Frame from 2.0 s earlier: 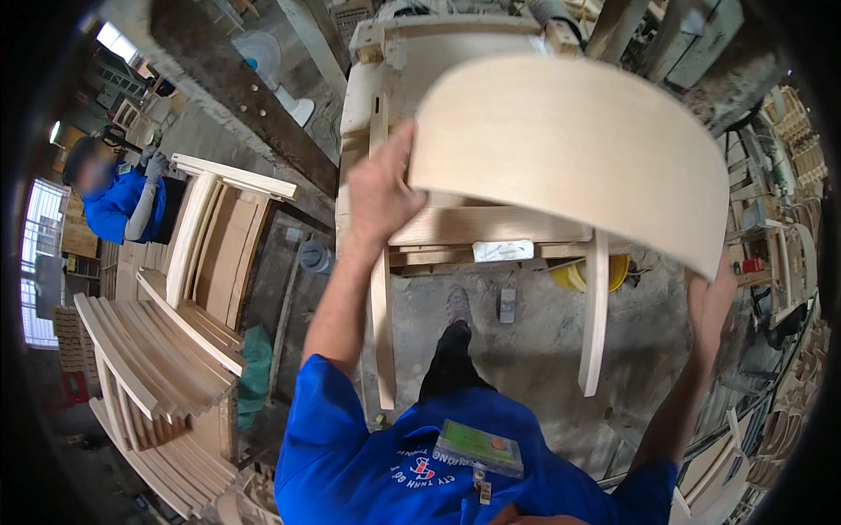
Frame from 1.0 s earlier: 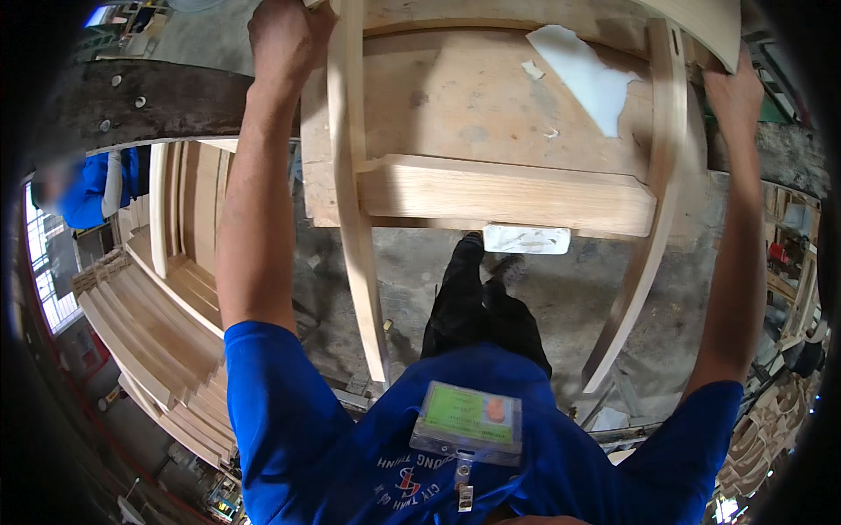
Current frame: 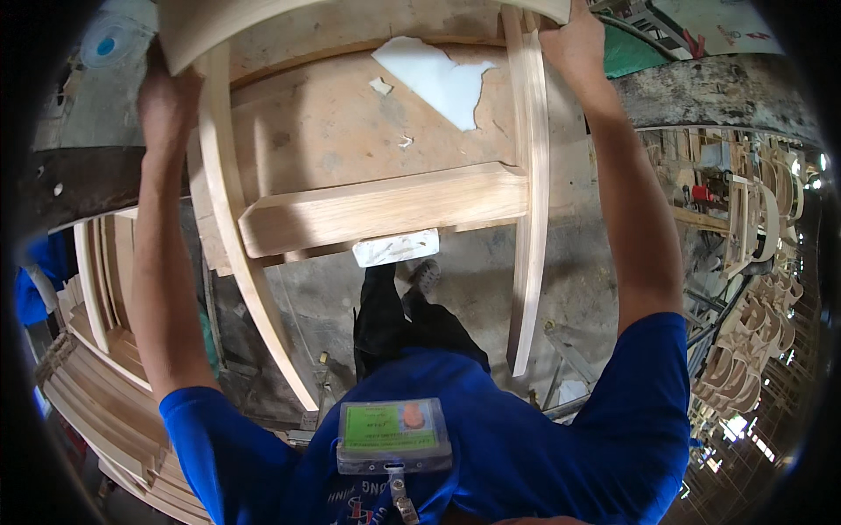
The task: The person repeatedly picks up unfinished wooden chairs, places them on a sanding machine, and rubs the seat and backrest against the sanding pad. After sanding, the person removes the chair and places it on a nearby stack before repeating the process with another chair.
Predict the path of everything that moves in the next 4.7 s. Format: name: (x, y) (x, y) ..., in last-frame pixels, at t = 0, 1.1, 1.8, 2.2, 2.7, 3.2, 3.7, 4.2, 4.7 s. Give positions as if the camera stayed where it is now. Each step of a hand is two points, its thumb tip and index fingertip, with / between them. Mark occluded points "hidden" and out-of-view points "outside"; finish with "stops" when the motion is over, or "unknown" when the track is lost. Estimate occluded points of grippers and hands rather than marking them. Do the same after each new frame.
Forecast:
curved wooden backrest panel: (230, 13) outside outside hidden hidden outside outside outside outside
H-shaped wooden chair frame: (388, 210) (388, 210) (398, 73) (368, 24) outside stops
left hand: (182, 53)/(166, 36) (225, 260)/(219, 260) (264, 290)/(296, 287) (235, 223)/(271, 231) (234, 188)/(263, 200) (233, 191)/(263, 205) (231, 195)/(264, 209) stops
right hand: (541, 9)/outside (533, 285)/(528, 276) (570, 228)/(552, 233) (550, 180)/(536, 187) (547, 155)/(536, 161) (548, 157)/(536, 168) (548, 157)/(535, 172) (549, 158)/(536, 172) (558, 159)/(542, 170)

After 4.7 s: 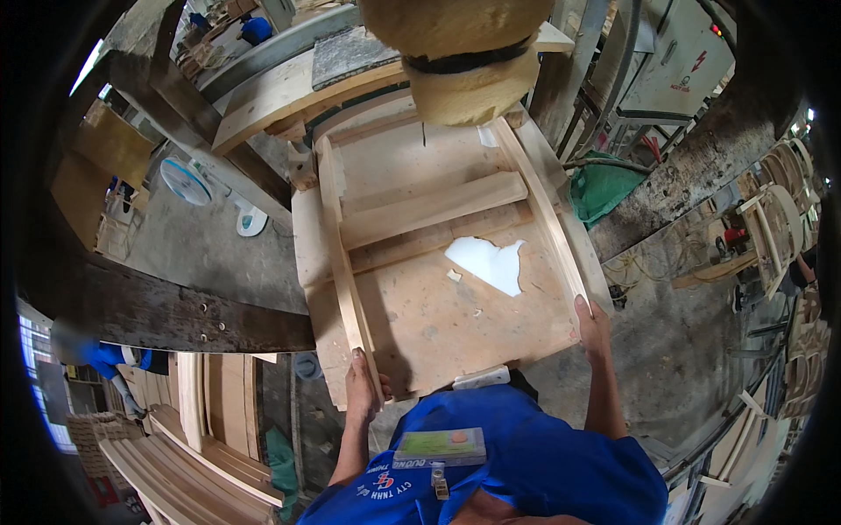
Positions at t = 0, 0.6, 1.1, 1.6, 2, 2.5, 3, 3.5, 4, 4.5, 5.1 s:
curved wooden backrest panel: (381, 110) (390, 101) (383, 101) (387, 106) (392, 102) (385, 101) (405, 96) (405, 93) (408, 94) (406, 94) (419, 93)
right hand: (581, 296)/(574, 306) (577, 297)/(571, 309) (575, 296)/(570, 307) (579, 295)/(573, 310) (579, 294)/(572, 310) (575, 294)/(569, 310) (571, 298)/(557, 305) stops

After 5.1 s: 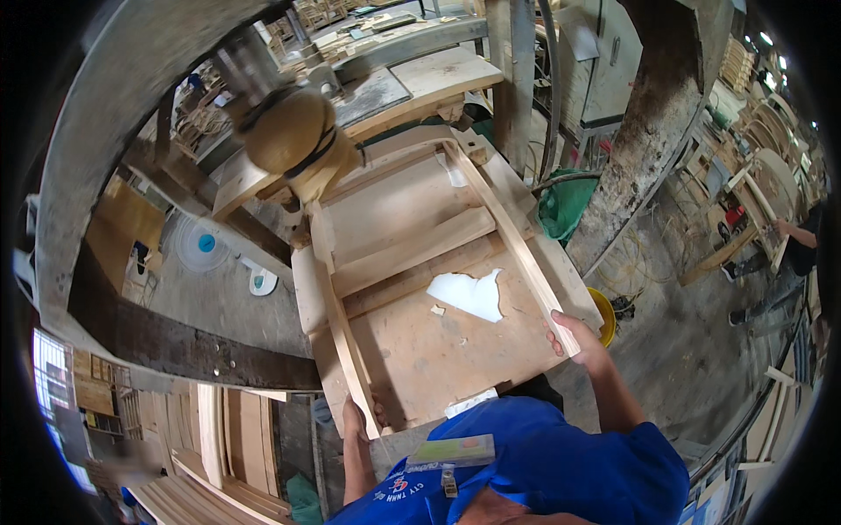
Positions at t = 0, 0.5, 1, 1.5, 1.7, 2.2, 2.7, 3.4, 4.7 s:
curved wooden backrest panel: (388, 148) (372, 165) (403, 166) (416, 174) (414, 196) (445, 207) (473, 265) (784, 403) hidden
H-shaped wooden chair frame: (414, 251) (412, 273) (443, 290) (454, 309) (458, 333) (488, 346) (535, 409) (708, 499) hidden
left hand: (353, 388)/(375, 394) (346, 399)/(369, 403) (333, 433)/(359, 434) (360, 460)/(379, 470) (375, 465)/(377, 473) (359, 320)/(355, 333) (378, 364)/(369, 366) (574, 408)/(546, 387) (802, 305)/(797, 310)
right hand: (556, 312)/(546, 325) (560, 322)/(551, 335) (581, 356)/(566, 368) (581, 403)/(570, 405) (569, 427)/(565, 421) (544, 385)/(554, 379) (567, 412)/(576, 403) (666, 478)/(666, 479) (786, 417)/(778, 421)

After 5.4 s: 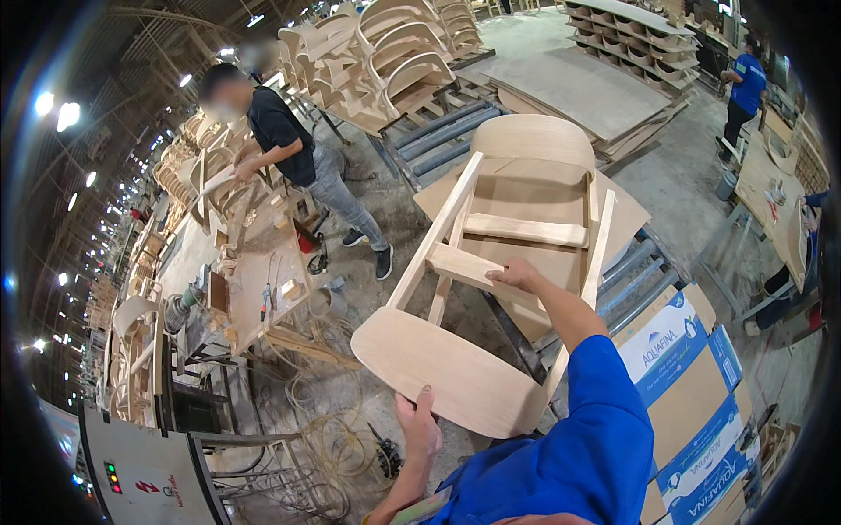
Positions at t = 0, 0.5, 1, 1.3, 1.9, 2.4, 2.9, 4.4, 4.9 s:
curved wooden backrest panel: (447, 371) (475, 339) (483, 328) (478, 330) (412, 444) hidden hidden hidden hidden
H-shaped wooden chair frame: (489, 280) (503, 268) (510, 261) (505, 262) (536, 294) stops
left hand: (429, 389)/(418, 375) (469, 380)/(454, 366) (496, 373)/(486, 363) (502, 375)/(494, 366) (464, 485)/(445, 478) outside outside unknown
right hand: (486, 277)/(504, 275) (495, 274)/(512, 274) (503, 267)/(521, 267) (503, 268)/(521, 265) (587, 399)/(465, 343) unknown

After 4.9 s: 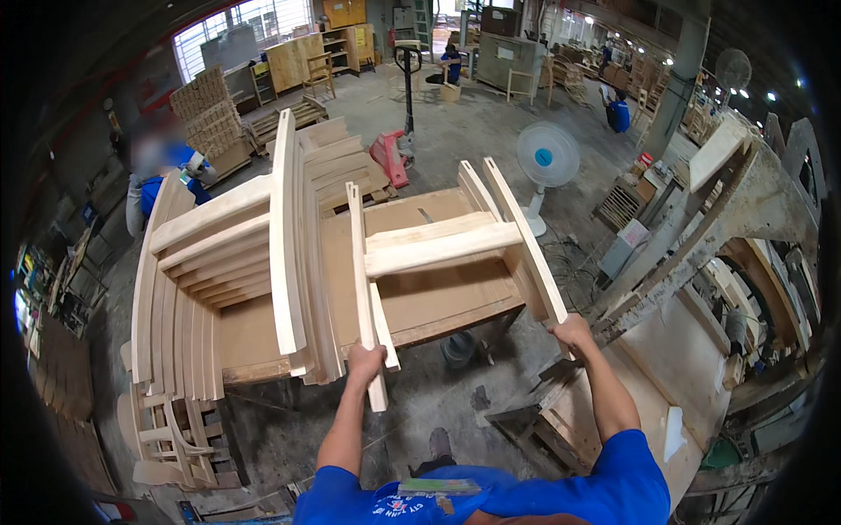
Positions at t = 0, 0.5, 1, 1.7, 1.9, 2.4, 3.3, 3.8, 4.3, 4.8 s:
H-shaped wooden chair frame: (443, 248) (474, 262) (555, 480) (631, 462) (625, 464) (638, 475) stops
curved wooden backrest panel: hidden hidden hidden hidden hidden hidden hidden hidden outside (709, 402)
left hand: (386, 349)/(379, 343) (388, 380)/(388, 377) (424, 495)/(420, 489) (551, 470)/(539, 467) (531, 479)/(520, 469) (607, 436)/(614, 413) outside unknown
right hand: (550, 331)/(565, 325) (598, 395)/(614, 383) outside outside outside outside unknown

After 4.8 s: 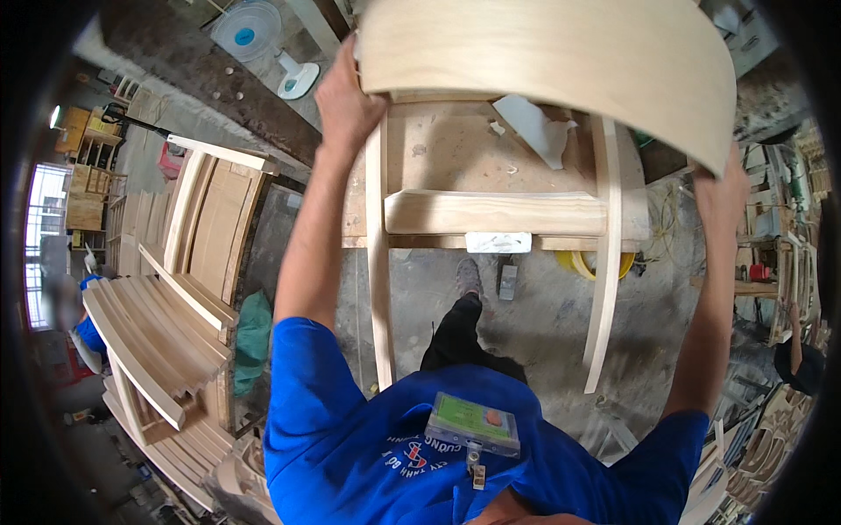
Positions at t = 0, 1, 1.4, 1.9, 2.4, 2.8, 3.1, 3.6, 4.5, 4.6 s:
curved wooden backrest panel: (552, 59) (595, 64) (412, 36) (418, 48) (599, 61) (500, 67) (489, 63) (493, 54) (473, 26) (484, 25)
left hand: (380, 81)/(360, 38) (373, 58)/(359, 39) (361, 49)/(343, 24) (366, 57)/(352, 32) (371, 51)/(357, 38) (375, 55)/(355, 32) (374, 58)/(356, 34) (370, 63)/(355, 36) outside outside
right hand: (707, 157)/(716, 139) (630, 81)/(639, 68) (621, 63)/(622, 41) (622, 75)/(622, 61) (627, 86)/(630, 66) (619, 79)/(626, 63) (616, 67)/(622, 58) outside (583, 1)/outside (585, 5)/outside

